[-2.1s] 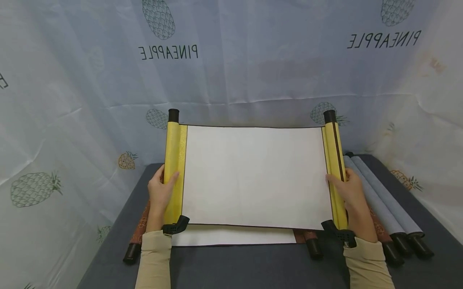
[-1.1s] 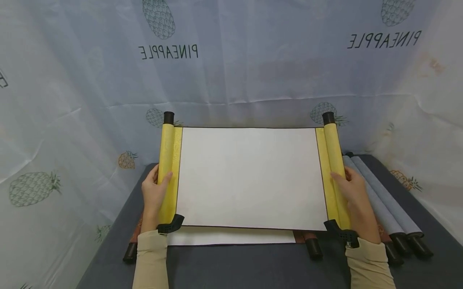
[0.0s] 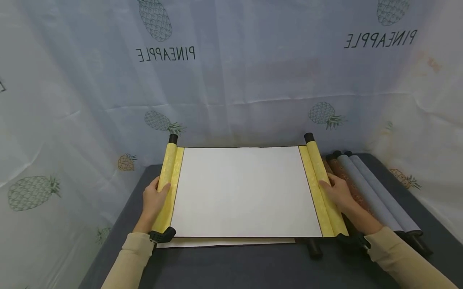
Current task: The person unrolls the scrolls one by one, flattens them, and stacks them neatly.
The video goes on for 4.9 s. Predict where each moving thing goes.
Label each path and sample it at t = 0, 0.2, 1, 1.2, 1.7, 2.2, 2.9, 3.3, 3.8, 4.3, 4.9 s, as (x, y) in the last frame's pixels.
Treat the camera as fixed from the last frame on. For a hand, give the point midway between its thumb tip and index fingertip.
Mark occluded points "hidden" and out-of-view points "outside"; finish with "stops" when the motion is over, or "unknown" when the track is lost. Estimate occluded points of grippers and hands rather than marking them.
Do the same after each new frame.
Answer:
yellow scroll with white paper: (245, 191) (244, 194) (240, 204) stops
left hand: (161, 181) (161, 184) (160, 196) (159, 195) (159, 196) (161, 197) (163, 195) (164, 196) (178, 196) (236, 204) (314, 220)
right hand: (326, 177) (323, 179) (318, 188) (318, 185) (314, 187) (315, 190) (314, 192) (315, 194) (329, 193) (354, 191) (375, 198)

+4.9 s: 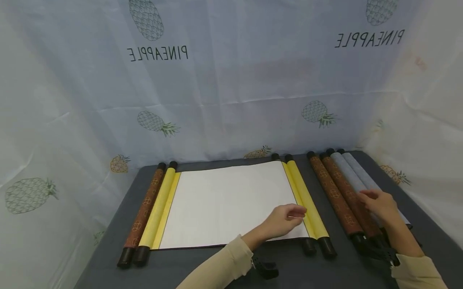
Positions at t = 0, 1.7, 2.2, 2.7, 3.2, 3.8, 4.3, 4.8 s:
brown patterned scroll: (341, 194) hidden (332, 179) (324, 168) (306, 158) (278, 153) (259, 154) (259, 151)

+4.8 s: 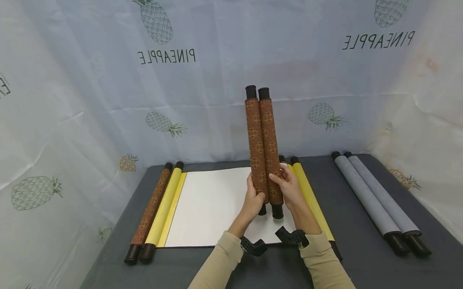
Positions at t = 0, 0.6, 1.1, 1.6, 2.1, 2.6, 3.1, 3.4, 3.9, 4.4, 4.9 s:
left hand: (259, 181) (258, 180) (261, 183) (261, 184) (260, 183) (253, 180) (248, 176) (244, 175) (248, 177) stops
right hand: (273, 169) (274, 167) (274, 169) (275, 172) (278, 171) (275, 171) (281, 169) (281, 168) (281, 170) (280, 172) (283, 174)

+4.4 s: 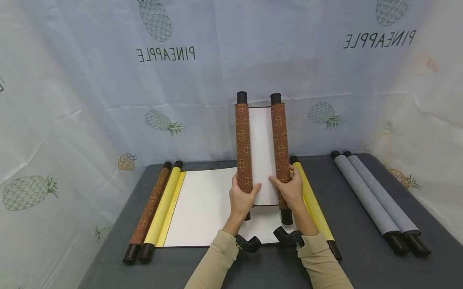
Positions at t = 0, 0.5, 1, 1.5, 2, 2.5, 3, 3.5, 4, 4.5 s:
left hand: (250, 178) (248, 179) (247, 178) (243, 178) (239, 175) (240, 176) (243, 176) (240, 176) stops
right hand: (280, 171) (284, 174) (285, 171) (285, 171) (288, 169) (288, 170) (287, 172) (291, 172) stops

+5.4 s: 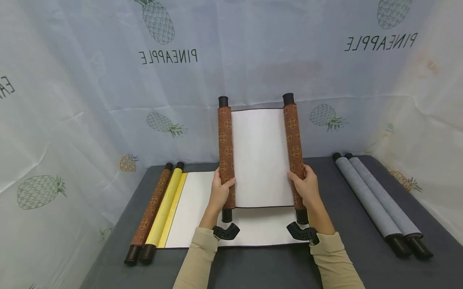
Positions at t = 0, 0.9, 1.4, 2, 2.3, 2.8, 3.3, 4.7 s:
left hand: (228, 171) (229, 177) (230, 178) (226, 178) (224, 178) (223, 177) stops

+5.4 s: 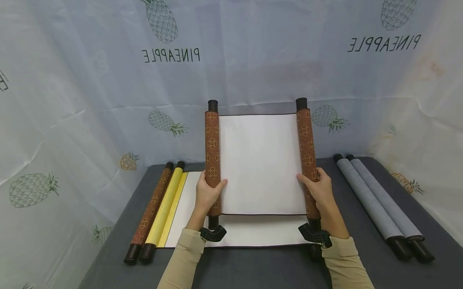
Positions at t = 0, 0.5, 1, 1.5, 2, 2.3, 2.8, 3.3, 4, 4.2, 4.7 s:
left hand: (218, 174) (216, 174) (214, 174) (211, 174) (206, 170) (204, 171) (209, 172) (208, 172) (204, 173) (205, 174) (199, 171)
right hand: (307, 172) (308, 171) (306, 172) (310, 171) (315, 169) (317, 169) (311, 172) (313, 173) (315, 171) (315, 172) (319, 170)

